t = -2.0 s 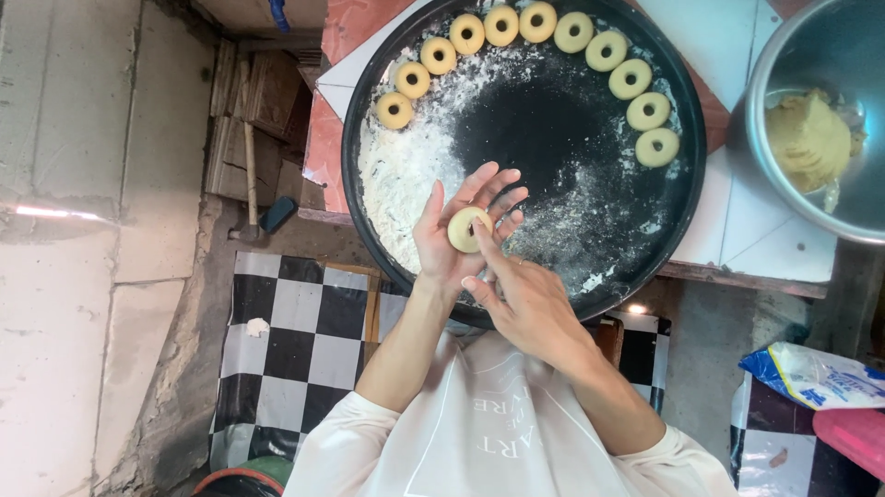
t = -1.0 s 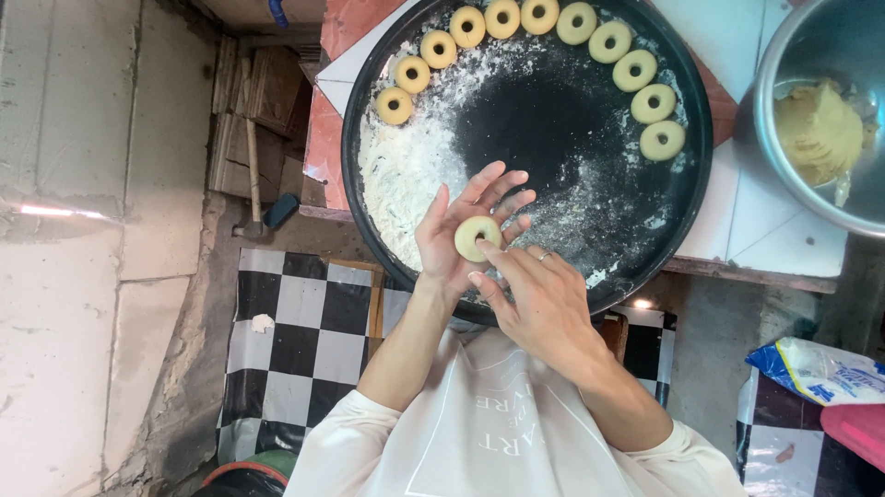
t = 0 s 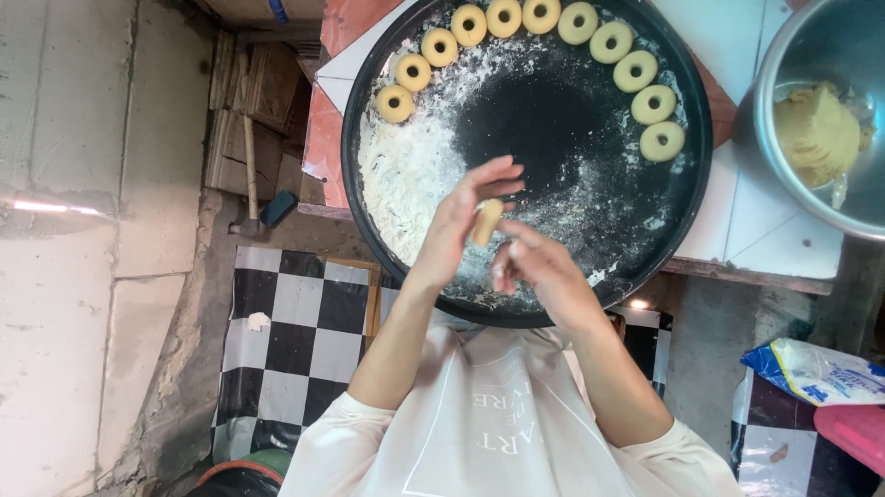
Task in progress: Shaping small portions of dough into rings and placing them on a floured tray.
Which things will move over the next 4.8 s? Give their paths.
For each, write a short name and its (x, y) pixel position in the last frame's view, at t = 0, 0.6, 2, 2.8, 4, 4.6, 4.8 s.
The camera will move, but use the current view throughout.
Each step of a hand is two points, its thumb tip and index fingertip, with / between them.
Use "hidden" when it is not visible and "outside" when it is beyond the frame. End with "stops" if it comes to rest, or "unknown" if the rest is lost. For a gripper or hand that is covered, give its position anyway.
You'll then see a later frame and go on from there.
pale yellow dough ring: (487, 222) (512, 230) hidden (535, 210) (496, 227) (505, 231) (502, 230)
left hand: (467, 192)/(513, 165) (518, 252)/(520, 195) (884, 124)/(873, 124) (545, 247)/(550, 192) (482, 182)/(530, 183) (508, 198)/(542, 196) (507, 198)/(539, 195)
right hand: (517, 249)/(488, 226) (561, 211)/(490, 231) (589, 216)/(529, 236) (589, 190)/(515, 208) (506, 251)/(501, 238) (510, 246)/(511, 243) (514, 243)/(509, 242)

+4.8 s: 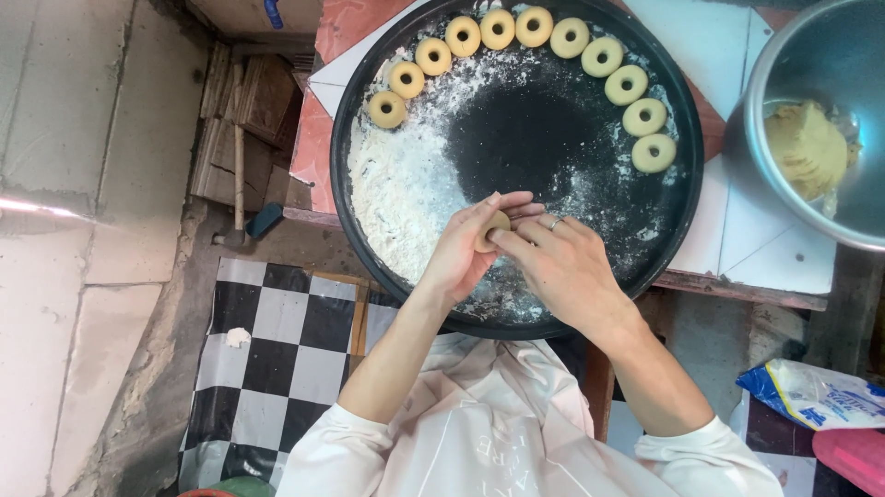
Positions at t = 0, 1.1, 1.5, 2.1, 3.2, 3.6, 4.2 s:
pale yellow dough ring: (492, 232) (490, 219) (510, 238) (526, 235) (458, 237) (473, 247) (500, 223)
left hand: (498, 199)/(530, 198) (473, 188)/(515, 175) (527, 237)/(541, 185) (537, 258)/(536, 201) (430, 197)/(478, 181) (452, 204)/(508, 192) (479, 215)/(505, 187)
right hand: (505, 244)/(500, 244) (572, 227)/(556, 208) (553, 234)/(513, 245) (579, 208)/(517, 244) (496, 283)/(487, 245) (487, 279)/(475, 253) (508, 273)/(494, 233)

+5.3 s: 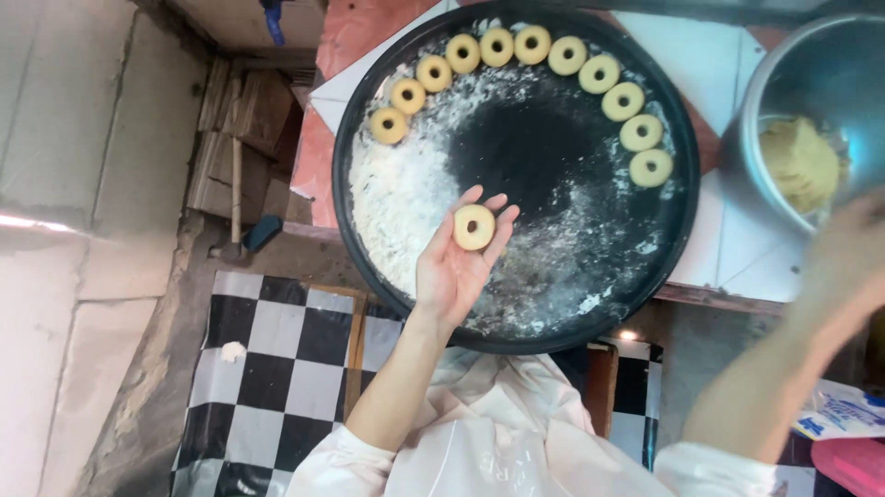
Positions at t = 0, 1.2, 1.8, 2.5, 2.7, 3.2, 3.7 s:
pale yellow dough ring: (473, 226) (527, 253) (521, 249) (492, 238) (471, 245) (472, 231) (493, 231)
left hand: (451, 213)/(479, 188) (540, 287)/(542, 218) (536, 279)/(527, 201) (477, 219)/(500, 203) (451, 207)/(482, 214) (454, 208)/(483, 196) (459, 218)/(492, 192)
right hand: (756, 230)/(752, 199) (594, 233)/(498, 261) (573, 235)/(496, 249) (528, 241)/(498, 234) (550, 247)/(521, 232) (516, 279)/(516, 232) (498, 275)/(497, 241)

